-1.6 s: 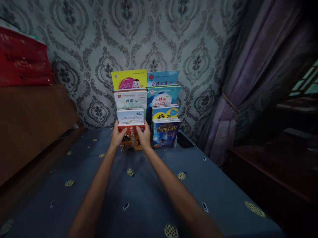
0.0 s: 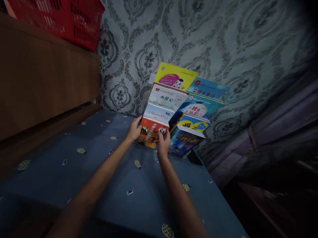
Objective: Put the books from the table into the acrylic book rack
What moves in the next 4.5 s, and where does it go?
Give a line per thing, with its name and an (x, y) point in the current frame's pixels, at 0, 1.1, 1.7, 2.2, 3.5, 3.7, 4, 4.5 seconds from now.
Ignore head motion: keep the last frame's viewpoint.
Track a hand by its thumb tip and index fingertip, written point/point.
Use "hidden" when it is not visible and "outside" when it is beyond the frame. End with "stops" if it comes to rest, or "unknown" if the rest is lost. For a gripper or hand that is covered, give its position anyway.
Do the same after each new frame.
left hand: (140, 126)/(144, 116) (156, 149)/(158, 147) (158, 163)/(162, 164) (158, 164)/(162, 167) (150, 97)/(152, 91) (148, 97)/(148, 90) (153, 98)/(153, 91) (164, 95)/(173, 88)
right hand: (160, 132)/(165, 127) (180, 162)/(179, 155) (183, 163)/(181, 158) (182, 162)/(178, 159) (182, 111)/(186, 101) (178, 110)/(180, 101) stops

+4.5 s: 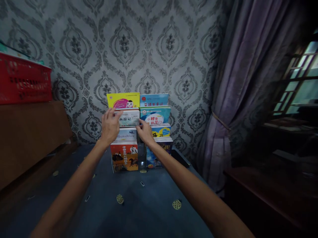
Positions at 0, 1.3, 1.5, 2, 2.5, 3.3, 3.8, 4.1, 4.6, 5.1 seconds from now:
left hand: (117, 121)/(122, 112) (123, 120)/(131, 114) (123, 120)/(131, 113) (122, 120)/(130, 114) (108, 118)/(116, 110) (114, 136)/(122, 131) (114, 136)/(123, 130) (114, 136)/(123, 130) (122, 144)/(125, 139) (122, 139)/(124, 136)
right hand: (137, 126)/(136, 119) (152, 153)/(146, 152) (151, 145)/(144, 143) (138, 117)/(132, 113) (138, 119)/(132, 115) (138, 122)/(132, 118) (139, 123)/(133, 121) (134, 131)/(127, 129) (134, 130)/(128, 128) (133, 133)/(127, 130)

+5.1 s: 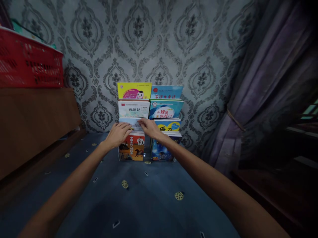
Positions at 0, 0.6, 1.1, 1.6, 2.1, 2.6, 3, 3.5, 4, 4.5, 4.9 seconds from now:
left hand: (131, 130)/(133, 127) (130, 133)/(131, 128) (129, 135)/(131, 129) (129, 135)/(129, 129) (130, 131)/(131, 126) (139, 118)/(144, 115) (142, 119)/(149, 114) (141, 118)/(148, 113) (142, 118)/(149, 113) stops
right hand: (142, 124)/(136, 122) (143, 125)/(137, 122) (142, 127)/(136, 123) (142, 129)/(136, 126) (144, 128)/(138, 125) (145, 118)/(140, 110) (148, 116)/(143, 108) (156, 103)/(152, 98) (156, 103)/(150, 99) stops

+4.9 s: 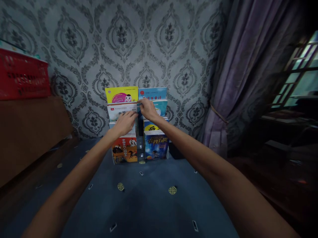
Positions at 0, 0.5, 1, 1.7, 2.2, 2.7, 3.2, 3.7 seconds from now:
left hand: (133, 120)/(138, 116) (136, 115)/(140, 110) stops
right hand: (142, 105)/(136, 102) (167, 104)/(165, 100) (164, 106)/(164, 107) (165, 110)/(164, 107) (165, 111)/(164, 108) (166, 111)/(164, 109) (166, 112)/(164, 111) (165, 114)/(164, 112)

